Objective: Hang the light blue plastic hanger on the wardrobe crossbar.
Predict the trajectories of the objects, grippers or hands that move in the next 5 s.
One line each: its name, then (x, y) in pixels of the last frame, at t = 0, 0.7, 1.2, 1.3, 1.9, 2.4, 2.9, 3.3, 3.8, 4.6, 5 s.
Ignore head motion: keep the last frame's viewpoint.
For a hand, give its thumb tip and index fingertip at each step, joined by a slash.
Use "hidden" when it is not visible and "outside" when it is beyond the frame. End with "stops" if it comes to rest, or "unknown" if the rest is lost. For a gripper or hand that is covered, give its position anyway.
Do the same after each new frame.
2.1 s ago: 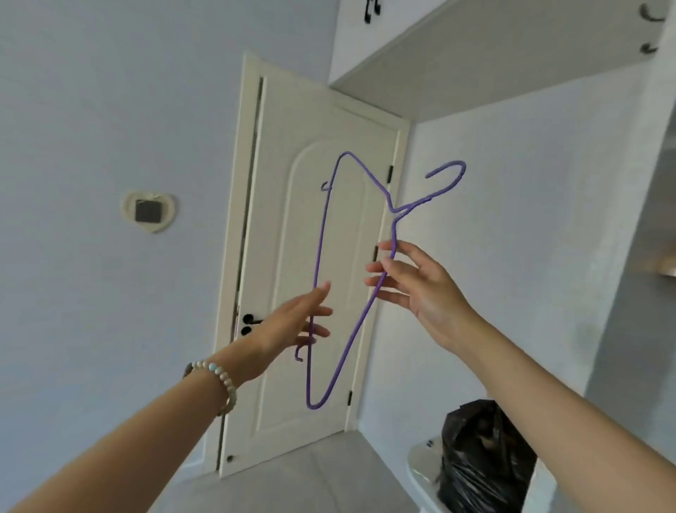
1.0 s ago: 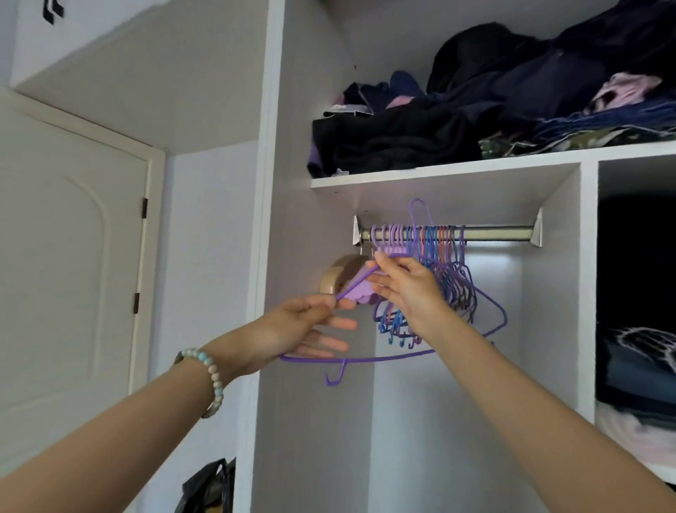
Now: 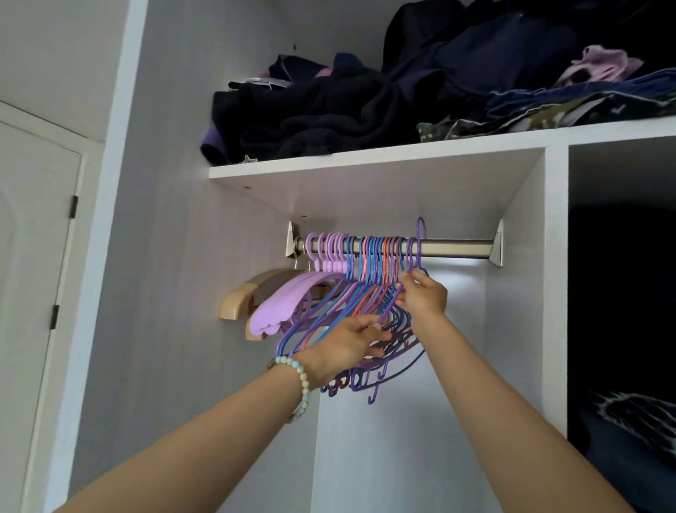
light blue hanger: hidden hidden hidden hidden hidden hidden hidden hidden hidden outside (303, 356)
left hand: (381, 323)/(391, 319) (278, 349)/(287, 341) outside unknown
right hand: (403, 275)/(405, 271) (326, 299)/(361, 273) outside unknown

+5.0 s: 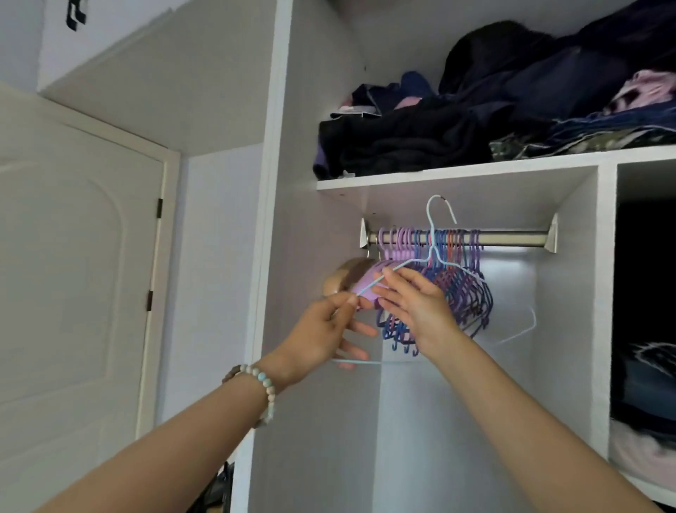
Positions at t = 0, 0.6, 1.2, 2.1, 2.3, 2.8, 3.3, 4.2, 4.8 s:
light blue hanger: (433, 312) (493, 292) (489, 305) hidden hidden hidden hidden hidden hidden
left hand: (357, 295)/(373, 307) (442, 317)/(452, 310) (454, 333)/(459, 323) outside outside unknown
right hand: (383, 269)/(384, 269) (467, 269)/(462, 264) (457, 294)/(466, 290) (62, 394)/(111, 343) outside unknown

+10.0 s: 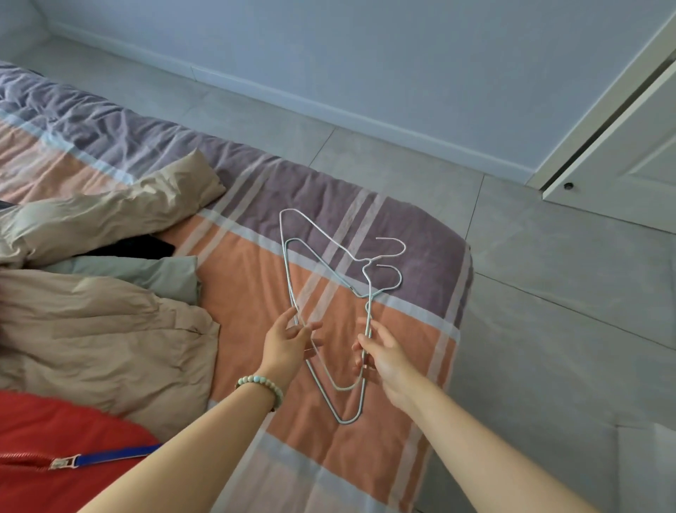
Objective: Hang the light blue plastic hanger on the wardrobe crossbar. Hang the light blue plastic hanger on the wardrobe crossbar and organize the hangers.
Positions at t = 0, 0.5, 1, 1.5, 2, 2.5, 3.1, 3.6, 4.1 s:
light blue hanger: (331, 293) outside hidden hidden hidden hidden hidden hidden hidden
left hand: (311, 324)/(295, 306) outside unknown
right hand: (358, 338)/(354, 322) outside unknown

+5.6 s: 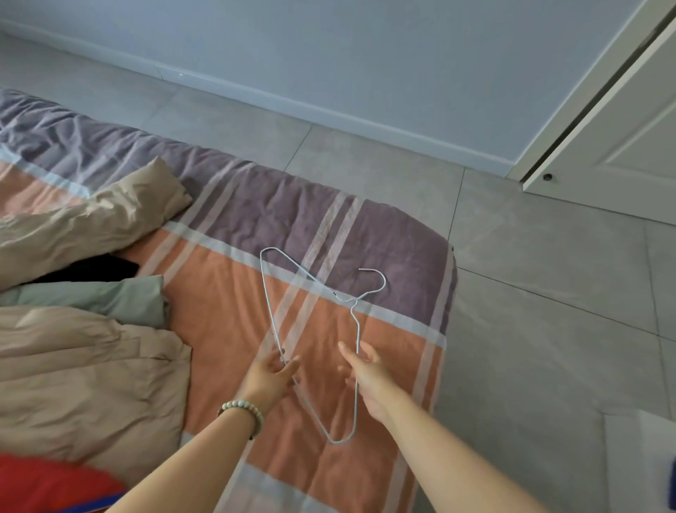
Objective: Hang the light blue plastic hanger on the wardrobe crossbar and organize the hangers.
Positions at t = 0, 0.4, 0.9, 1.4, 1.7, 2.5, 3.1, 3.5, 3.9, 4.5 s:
light blue hanger: (319, 338) (431, 226) hidden hidden hidden hidden hidden hidden hidden hidden
left hand: (301, 358)/(292, 351) (395, 250)/(382, 222) unknown
right hand: (335, 344)/(350, 340) (473, 268)/(469, 255) unknown

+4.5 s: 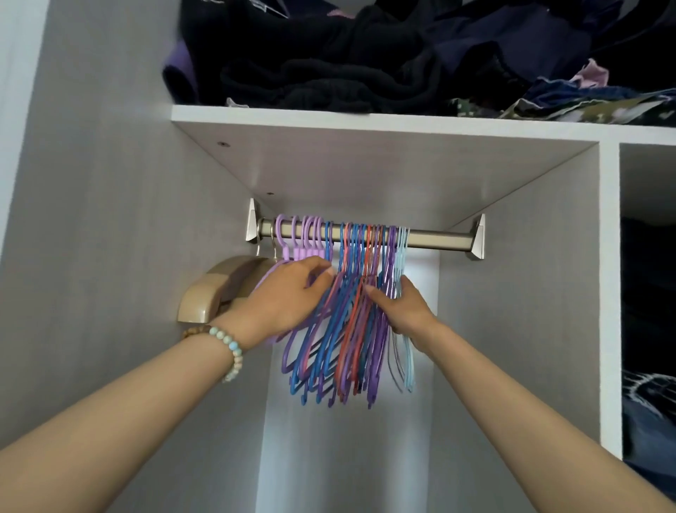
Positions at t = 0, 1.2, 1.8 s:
bunch of colorful hangers: (338, 317) (361, 319) (350, 317)
left hand: (333, 269)/(334, 269) (327, 268)/(332, 254) (321, 277)/(322, 260)
right hand: (365, 283)/(379, 275) (334, 248)/(326, 231) (315, 237)/(308, 214)

